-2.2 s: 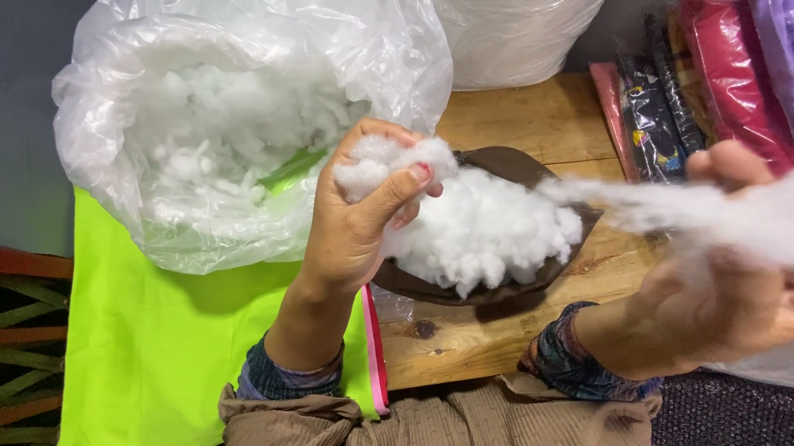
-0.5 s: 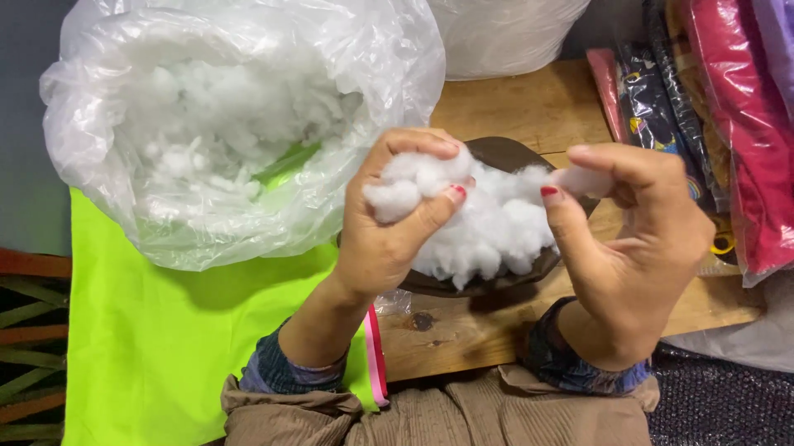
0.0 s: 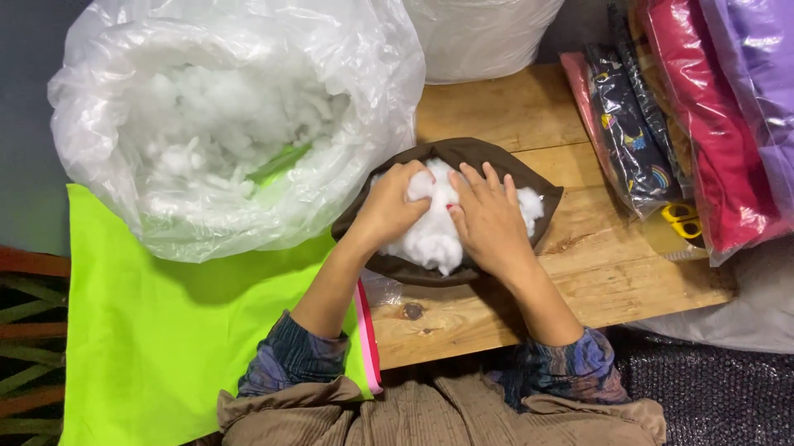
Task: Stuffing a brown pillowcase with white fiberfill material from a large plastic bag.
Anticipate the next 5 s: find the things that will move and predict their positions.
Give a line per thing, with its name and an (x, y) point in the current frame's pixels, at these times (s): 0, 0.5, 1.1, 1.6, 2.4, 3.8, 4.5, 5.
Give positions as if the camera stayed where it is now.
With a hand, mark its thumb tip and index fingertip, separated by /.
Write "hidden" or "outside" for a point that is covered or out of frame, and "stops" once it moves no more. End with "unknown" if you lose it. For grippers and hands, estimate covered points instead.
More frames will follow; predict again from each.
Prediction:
clump of white fiberfill: (424, 188) (394, 133) (378, 127) (420, 153) (415, 150) (417, 156) (371, 151) (374, 161)
left hand: (430, 203)/(429, 181) (423, 142)/(418, 114) (406, 136)/(405, 109) (451, 176)/(438, 127) (438, 169)/(431, 127) (436, 164)/(426, 136) (381, 134)/(380, 118) (412, 166)/(410, 140)
right hand: (455, 209)/(453, 175) (476, 188)/(474, 125) (490, 155)/(486, 155) (470, 192)/(472, 154) (480, 160)/(474, 153) (483, 170)/(491, 177) (422, 211)/(415, 202) (477, 201)/(486, 188)

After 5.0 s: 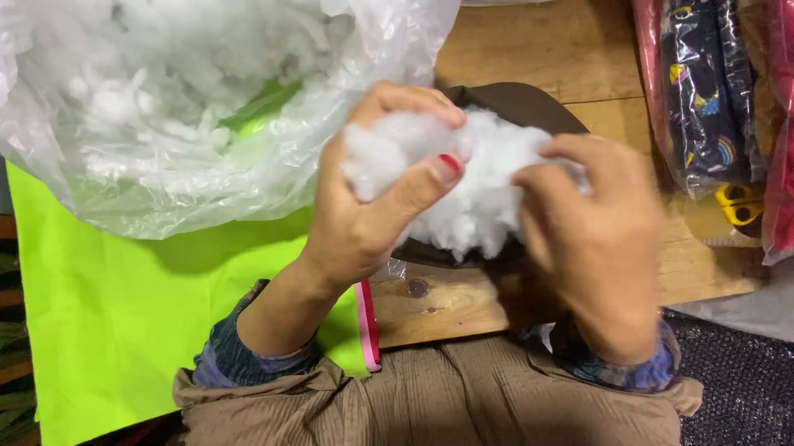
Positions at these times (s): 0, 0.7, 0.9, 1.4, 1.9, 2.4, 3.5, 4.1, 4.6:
clump of white fiberfill: (397, 151) (438, 167) (447, 173) (466, 173) (467, 173) (452, 183) (510, 202) (517, 197) (512, 207)
left hand: (453, 165)/(451, 120) (450, 182)/(473, 120) (461, 190)/(474, 134) (451, 194)/(497, 112) (458, 190)/(484, 125) (433, 231)/(489, 127) (474, 208)/(524, 134) (446, 225)/(481, 147) (487, 207)/(497, 199)
right hand: (515, 186)/(531, 173) (509, 248)/(532, 161) (514, 188)/(519, 167) (565, 199)/(581, 139) (548, 180)/(553, 183) (598, 204)/(601, 197) (587, 222)/(595, 210) (583, 232)/(584, 225) (527, 244)/(555, 160)

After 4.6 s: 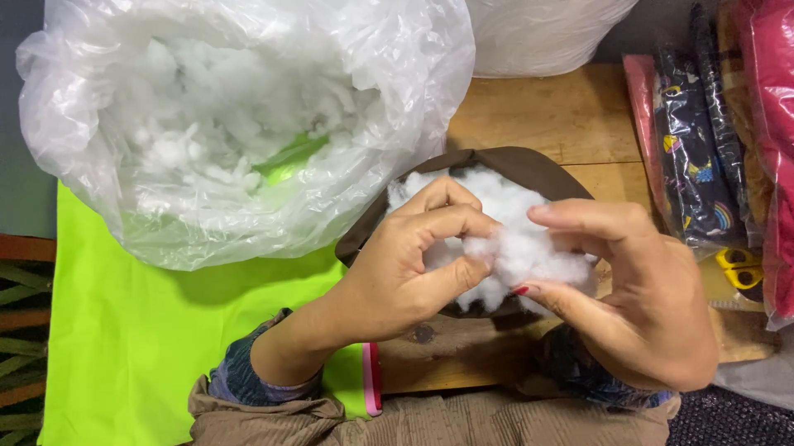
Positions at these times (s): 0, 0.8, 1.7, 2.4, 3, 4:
clump of white fiberfill: (515, 256) (483, 296) (547, 241) (540, 260) (604, 256) hidden
left hand: (492, 255)/(501, 249) (437, 280)/(479, 154) (493, 265)/(487, 210) (480, 241)/(475, 228) (437, 229)/(453, 232) (444, 215)/(445, 177)
right hand: (529, 291)/(553, 217) (528, 322)/(507, 313) (591, 258)/(596, 240) (558, 282)/(558, 246) (598, 268)/(599, 242) (486, 203)/(482, 174)

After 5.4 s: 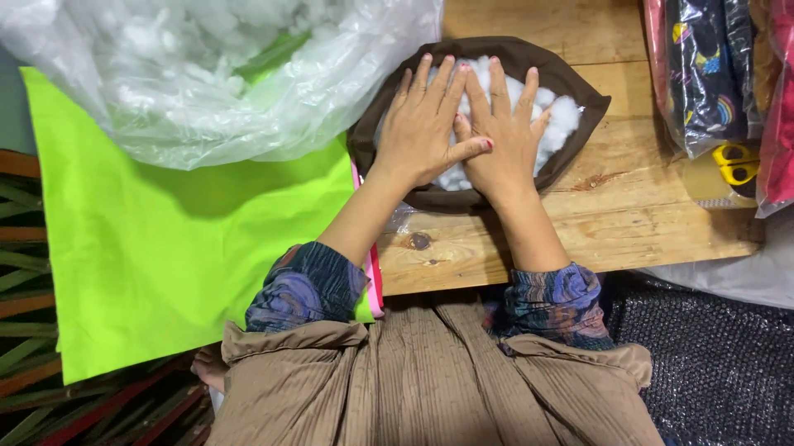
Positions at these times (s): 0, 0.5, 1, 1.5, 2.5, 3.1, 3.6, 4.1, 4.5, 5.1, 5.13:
clump of white fiberfill: hidden hidden hidden hidden (437, 31) (452, 49) (426, 93) (426, 87) (440, 134) (499, 97) (503, 97)
left hand: (492, 145)/(463, 67) (528, 142)/(494, 36) outside (183, 46)/(189, 46) (384, 66)/outside (415, 45)/(454, 6) (447, 103)/(457, 69) (450, 92)/(456, 27) (437, 154)/(459, 33) (452, 118)/(446, 120) (451, 118)/(445, 120)
right hand: (456, 115)/(468, 71) (491, 96)/(528, 21) (241, 50)/outside (244, 68)/(243, 69) (487, 49)/(513, 1) (513, 88)/(513, 56) (505, 138)/(539, 83) (457, 125)/(452, 95) (453, 124)/(451, 120) (597, 71)/(591, 67) (609, 66)/(606, 64)

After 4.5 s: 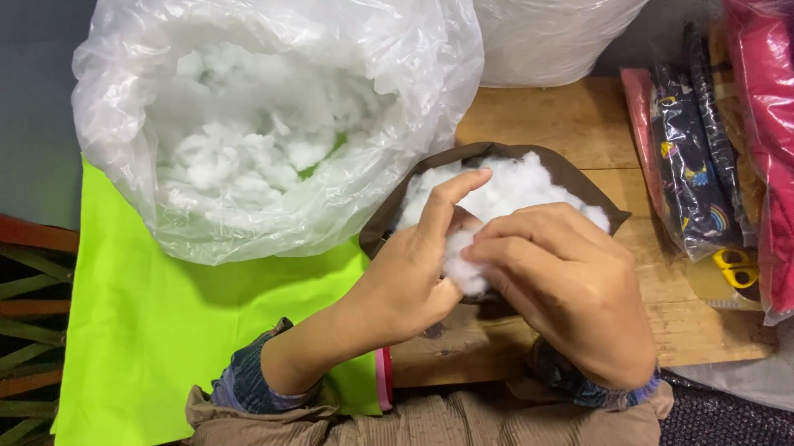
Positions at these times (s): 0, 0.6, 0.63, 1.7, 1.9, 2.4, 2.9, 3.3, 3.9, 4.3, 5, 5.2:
clump of white fiberfill: (464, 261) (518, 234) (522, 233) (486, 232) (483, 234) (485, 228) (528, 239) (485, 239) (502, 220) (477, 248) (486, 251) (476, 260)
left hand: (458, 272)/(481, 176) (475, 247)/(469, 248) (474, 247)/(468, 248) (469, 265)/(479, 204) (477, 255)/(474, 219) (477, 253)/(473, 195) (466, 235)/(464, 230) (463, 231)/(455, 223) (434, 240)/(459, 173) (468, 235)/(469, 213) (445, 239)/(455, 212) (439, 242)/(460, 209)
right hand: (478, 259)/(475, 254) (608, 225)/(601, 216) (618, 221)/(614, 213) (541, 223)/(544, 226) (528, 228)/(536, 233) (548, 225)/(562, 232) (653, 245)/(707, 252) (545, 276)/(622, 165) (582, 226)/(568, 223) (506, 267)/(489, 252) (517, 272)/(496, 260) (511, 268)/(472, 245)

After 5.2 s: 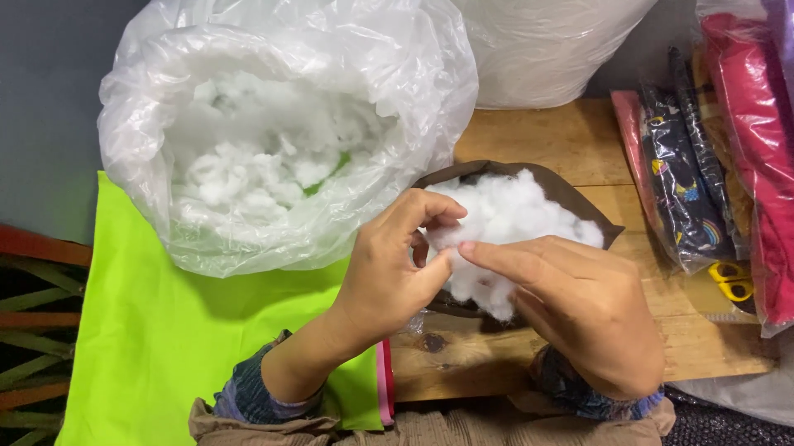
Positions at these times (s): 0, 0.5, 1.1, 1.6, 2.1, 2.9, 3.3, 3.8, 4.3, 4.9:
clump of white fiberfill: (474, 266) (527, 258) (516, 275) (503, 238) hidden hidden hidden hidden hidden hidden
clump of white fiberfill: hidden hidden hidden hidden hidden hidden hidden (263, 147) (350, 163) (416, 196)
left hand: (439, 250)/(458, 219) (442, 253)/(442, 232) (468, 262)/(458, 253) (486, 232)/(500, 217) (510, 271)/(483, 192) (479, 249)/(458, 178) (271, 162)/(267, 138) (245, 164)/(251, 141) (347, 151)/(340, 139) (408, 178)/(417, 164)
right hand: (507, 273)/(470, 251) (564, 257)/(551, 249) (530, 267)/(510, 263) (554, 233)/(534, 204) (477, 231)/(491, 183) (512, 239)/(542, 177) (300, 180)/(276, 125) (296, 145)/(276, 138) (447, 158)/(424, 141) (523, 227)/(514, 217)

